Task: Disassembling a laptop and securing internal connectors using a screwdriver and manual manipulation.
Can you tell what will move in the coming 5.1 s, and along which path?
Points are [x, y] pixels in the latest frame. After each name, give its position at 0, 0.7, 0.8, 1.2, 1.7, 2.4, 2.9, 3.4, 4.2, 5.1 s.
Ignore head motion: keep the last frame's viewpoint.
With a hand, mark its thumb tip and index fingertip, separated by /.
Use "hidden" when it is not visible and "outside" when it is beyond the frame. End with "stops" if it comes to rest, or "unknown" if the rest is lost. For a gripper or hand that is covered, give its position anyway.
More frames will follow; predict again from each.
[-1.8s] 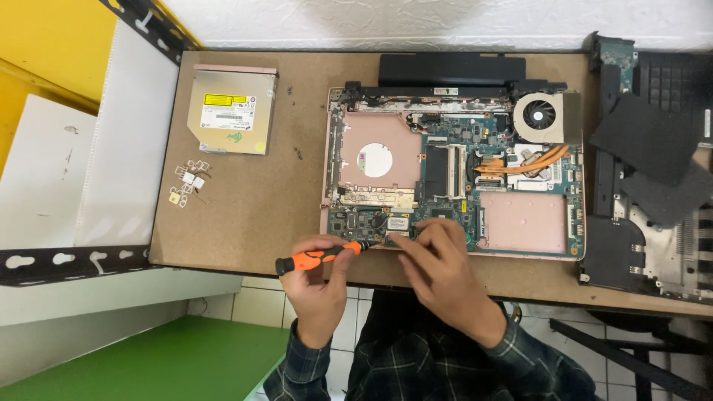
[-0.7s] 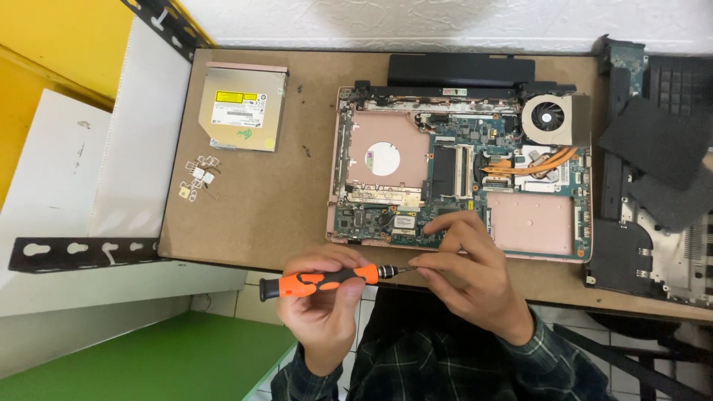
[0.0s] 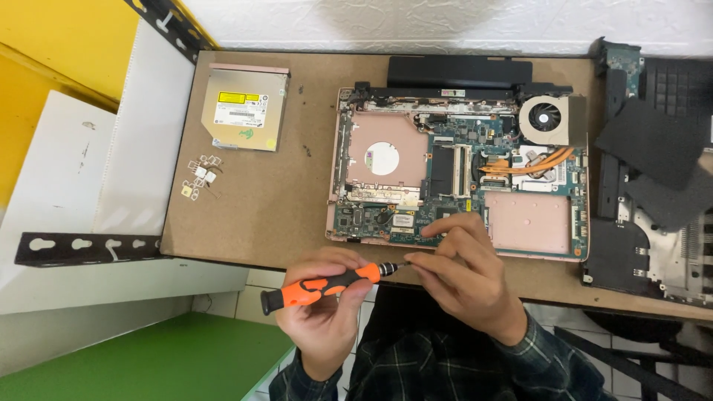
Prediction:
orange and black screwdriver: [329, 286] [321, 257] [326, 244] [332, 228] [334, 227] [342, 231] [350, 231] [356, 235] [347, 236] [351, 226]
left hand: [365, 279]/[339, 272] [354, 251]/[336, 246] [362, 242]/[338, 237] [364, 225]/[340, 226] [366, 222]/[341, 227] [373, 224]/[351, 227] [372, 235]/[358, 212] [382, 232]/[369, 225] [373, 234]/[359, 223] [374, 229]/[360, 211]
right hand: [413, 261]/[412, 256] [411, 251]/[413, 230] [408, 249]/[408, 236] [397, 245]/[394, 235] [398, 243]/[393, 233] stops

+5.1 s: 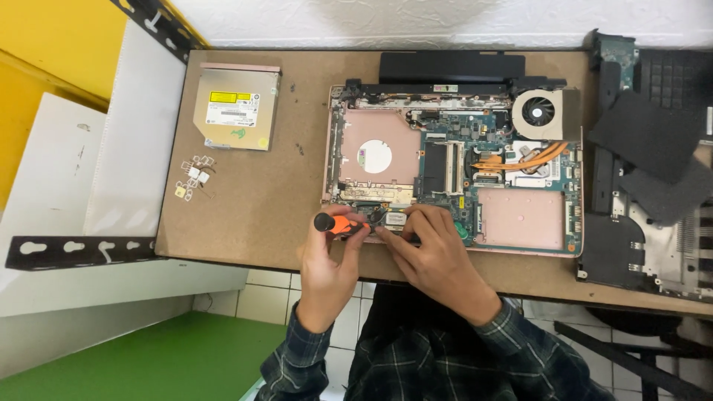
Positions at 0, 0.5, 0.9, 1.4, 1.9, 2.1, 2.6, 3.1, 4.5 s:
orange and black screwdriver: [342, 225] [336, 226] [339, 232] [341, 236] [344, 226] [342, 228] [346, 224] [349, 214] [361, 218]
left hand: [365, 228]/[351, 210] [362, 227]/[342, 207] [365, 227]/[350, 211] [364, 230]/[351, 221] [365, 229]/[350, 208] [359, 234]/[357, 217] [354, 231]/[360, 212] [367, 223]/[354, 212] [370, 228]/[376, 206]
right hand: [389, 242]/[381, 234] [389, 241]/[380, 233] [389, 242]/[379, 233] [388, 242]/[380, 233] [389, 241]/[380, 232] [387, 242]/[381, 235] [389, 239]/[375, 204] [361, 232]/[353, 182] [351, 246]/[351, 167]

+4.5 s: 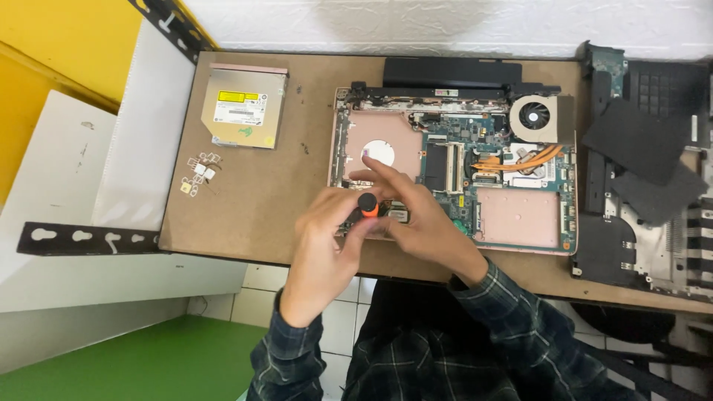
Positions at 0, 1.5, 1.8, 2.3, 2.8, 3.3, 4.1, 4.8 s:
left hand: [377, 217]/[384, 195] [376, 216]/[369, 190] [376, 212]/[367, 202] [386, 222]/[380, 201] [384, 219]/[380, 207] [379, 219]/[375, 205] [382, 215]/[361, 201] [382, 217]/[365, 224]
right hand: [359, 236]/[359, 161] [378, 217]/[367, 161] [366, 215]/[369, 157] [361, 231]/[367, 157] [366, 222]/[366, 152] [359, 221]/[367, 147] [363, 209]/[367, 153] [364, 215]/[370, 156]

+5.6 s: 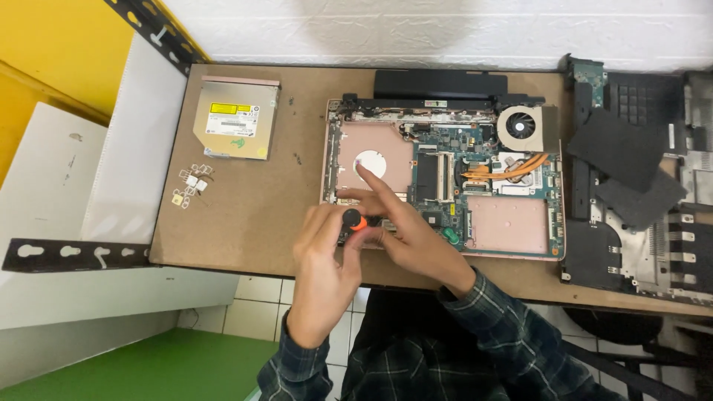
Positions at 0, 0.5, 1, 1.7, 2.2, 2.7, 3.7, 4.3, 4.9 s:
orange and black screwdriver: [356, 221] [364, 221] [360, 230] [355, 231] [364, 227] [353, 228] [367, 223] [369, 225] [268, 245]
left hand: [360, 227]/[364, 218] [366, 225]/[369, 221] [377, 232]/[371, 212] [372, 233]/[356, 212] [380, 231]/[371, 227] [366, 237]/[366, 212] [384, 224]/[369, 222] [382, 226]/[378, 216] [246, 247]/[249, 231]
right hand: [362, 225]/[357, 165] [364, 229]/[358, 165] [355, 238]/[358, 167] [359, 229]/[359, 168] [360, 227]/[365, 162] [361, 226]/[359, 164] [366, 222]/[370, 169] [376, 233]/[366, 164] [394, 241]/[390, 196]

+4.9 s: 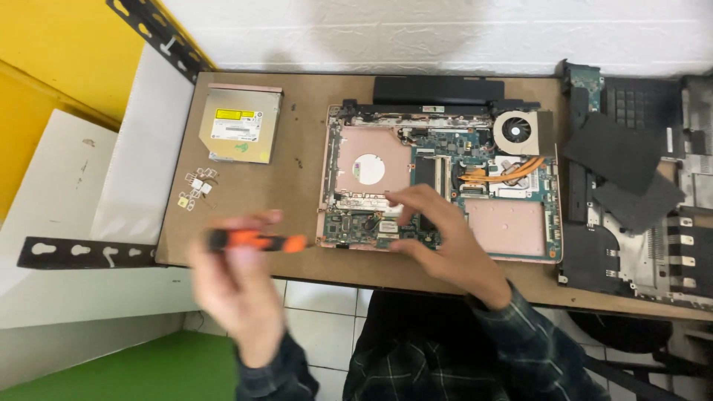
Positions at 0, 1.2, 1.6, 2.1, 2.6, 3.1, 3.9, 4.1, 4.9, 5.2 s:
orange and black screwdriver: [263, 242] [275, 208] stops
left hand: [242, 244]/[247, 229] [302, 167]/[299, 167] [293, 161]/[293, 157] [319, 195]/[317, 186] [391, 293]/[381, 269] [390, 293]/[376, 268] [389, 289]/[374, 264] stops
right hand: [389, 241]/[384, 197] [426, 251]/[420, 242] [426, 251]/[419, 243] [425, 249]/[419, 239] [398, 290]/[397, 281] [393, 291]/[396, 289] [394, 286]/[400, 285] stops

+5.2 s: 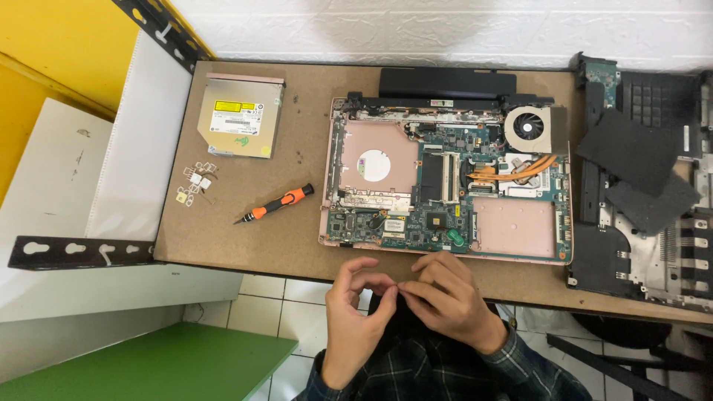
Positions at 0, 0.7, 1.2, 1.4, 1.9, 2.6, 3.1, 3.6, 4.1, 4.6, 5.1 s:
left hand: [395, 288]/[381, 263] [398, 285]/[382, 262] [341, 249]/[319, 224] [335, 236]/[316, 216] [333, 228]/[316, 211] [361, 215]/[351, 180] [377, 210]/[390, 167] [372, 220]/[394, 183] [383, 207]/[392, 175] [383, 208]/[389, 170] [379, 209]/[376, 162]
right hand: [401, 287]/[407, 287] [404, 287]/[410, 285] [402, 281]/[408, 276] [400, 268]/[404, 245] [389, 252]/[391, 208] stops

